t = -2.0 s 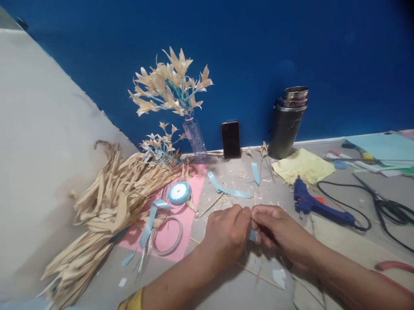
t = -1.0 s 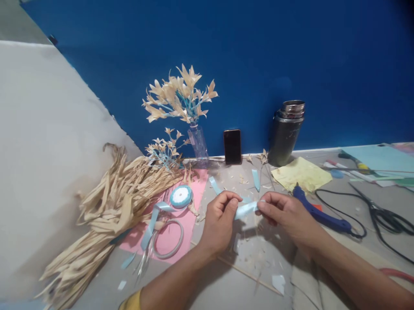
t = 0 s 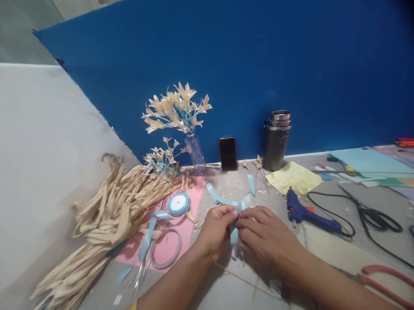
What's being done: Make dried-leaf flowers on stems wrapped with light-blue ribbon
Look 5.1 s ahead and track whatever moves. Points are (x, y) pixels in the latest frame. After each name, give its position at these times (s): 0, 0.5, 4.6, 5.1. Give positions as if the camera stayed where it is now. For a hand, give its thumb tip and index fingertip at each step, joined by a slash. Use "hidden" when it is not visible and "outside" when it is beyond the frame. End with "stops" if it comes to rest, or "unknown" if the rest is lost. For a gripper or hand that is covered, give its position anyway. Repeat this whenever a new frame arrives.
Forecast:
light-blue ribbon strip: (238, 217) (241, 233) (245, 247) (234, 243)
left hand: (244, 212)/(242, 215) (246, 213)/(255, 227) unknown
right hand: (237, 241)/(239, 242) (253, 206)/(251, 200) (250, 238)/(255, 245) (258, 200)/(259, 206)

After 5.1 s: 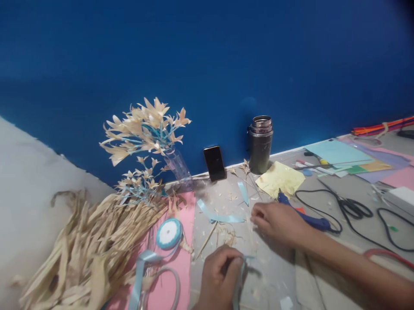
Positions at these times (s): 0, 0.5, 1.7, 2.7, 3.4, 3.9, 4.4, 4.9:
light-blue ribbon strip: (240, 276) (216, 260) (258, 188) (267, 185) (266, 174) stops
blue hot glue gun: (304, 218) (304, 218) (324, 183) (308, 186) (301, 165) (287, 169) (287, 171) (287, 173)
left hand: (240, 255)/(242, 265) (223, 232)/(218, 240) (261, 186)/(260, 187) (264, 190)/(266, 190) (261, 177)/(263, 179) stops

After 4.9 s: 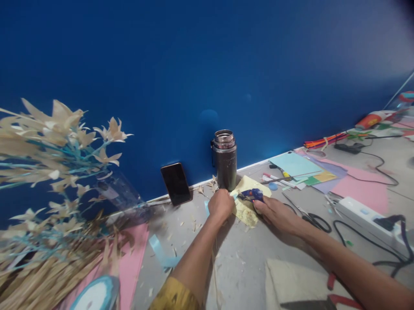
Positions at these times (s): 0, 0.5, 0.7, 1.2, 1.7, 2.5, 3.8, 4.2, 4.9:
light-blue ribbon strip: (234, 195) (235, 197) (232, 195) (231, 188) (197, 186) (186, 233) (203, 238) (202, 238) (205, 250)
blue hot glue gun: (253, 195) (258, 193) (269, 187) (272, 187) (272, 234) (279, 267) stops
small dried-leaf flower on thin stem: (213, 186) (213, 186) (213, 186) (213, 186) (213, 186) hidden (195, 206) (195, 205) (203, 197)
left hand: (229, 198)/(231, 200) (229, 197)/(232, 201) (229, 195)/(231, 199) (227, 190)/(228, 194) (201, 179)/(198, 182) (190, 218)/(186, 221) (203, 222)/(204, 219) (200, 220)/(202, 219) (202, 223)/(203, 225)
right hand: (255, 198)/(261, 213) (259, 194)/(269, 214) (271, 187)/(270, 204) (272, 188)/(273, 205) (281, 231)/(273, 220) unknown

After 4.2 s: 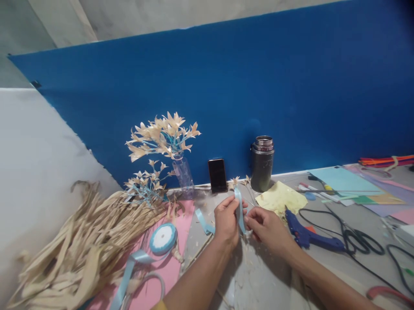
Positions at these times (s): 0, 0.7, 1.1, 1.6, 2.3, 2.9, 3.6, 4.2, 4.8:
light-blue ribbon strip: (240, 211) (241, 221) (240, 218) (239, 211) (240, 220) (244, 222) (242, 232) (256, 214) (245, 240)
small dried-leaf flower on thin stem: (237, 187) (244, 181) (234, 189) (234, 190) (232, 193) (235, 194) (250, 191) (257, 203) (260, 199)
left hand: (241, 197)/(241, 199) (241, 200)/(240, 204) (240, 201)/(239, 201) (233, 194)/(237, 197) (237, 195)/(235, 199) (241, 197)/(240, 199) (252, 202)/(250, 206) (257, 212)/(258, 218) (265, 217)/(264, 218)
right hand: (246, 219)/(250, 228) (251, 212)/(253, 222) (247, 221)/(248, 230) (247, 220)/(250, 230) (248, 224)/(249, 231) (249, 227)/(254, 232) (257, 204)/(259, 211) (259, 205)/(261, 213) (264, 212)/(252, 201)

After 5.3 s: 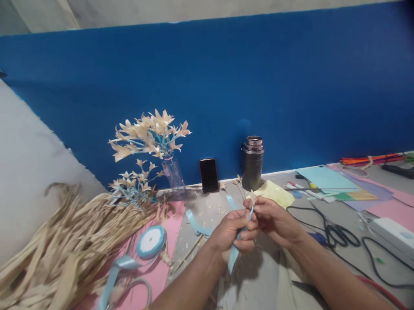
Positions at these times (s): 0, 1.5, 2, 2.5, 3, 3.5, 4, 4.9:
light-blue ribbon strip: (237, 243) (244, 228) (240, 240) (242, 239) (239, 231) (248, 230) (253, 210) (220, 216)
small dried-leaf flower on thin stem: (252, 203) (248, 203) (250, 200) (256, 199) (252, 196) (259, 194) (263, 195) (224, 203)
left hand: (257, 218)/(255, 219) (249, 207)/(245, 217) (255, 212)/(253, 214) (259, 213)/(259, 218) (256, 213)/(253, 217) (256, 213)/(262, 220) (257, 211)/(249, 217) (226, 221)/(220, 226)
right hand: (252, 208)/(252, 210) (246, 202)/(251, 212) (250, 203)/(250, 210) (251, 200)/(255, 207) (256, 200)/(244, 199) (260, 198)/(254, 203) (262, 197)/(257, 201) (325, 221)/(330, 238)

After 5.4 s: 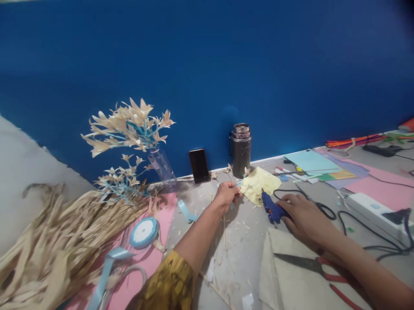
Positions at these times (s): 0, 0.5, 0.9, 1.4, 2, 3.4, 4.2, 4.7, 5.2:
light-blue ribbon strip: (239, 183) (245, 181) (252, 185) (253, 185) (254, 186) (276, 195) (279, 193) (284, 197) (281, 200)
blue hot glue gun: (275, 211) (283, 205) (291, 200) (289, 199) (288, 199) (284, 207) stops
small dried-leaf flower on thin stem: (244, 177) (248, 175) (256, 178) (257, 179) (258, 179) (288, 185) (288, 182) (295, 185) (297, 185)
left hand: (245, 186)/(240, 191) (246, 185)/(242, 189) (254, 190)/(251, 193) (257, 190)/(253, 195) (254, 191)/(253, 195) (279, 201)/(276, 204) (281, 198)/(279, 207) (285, 203)/(280, 211) (285, 206)/(279, 211)

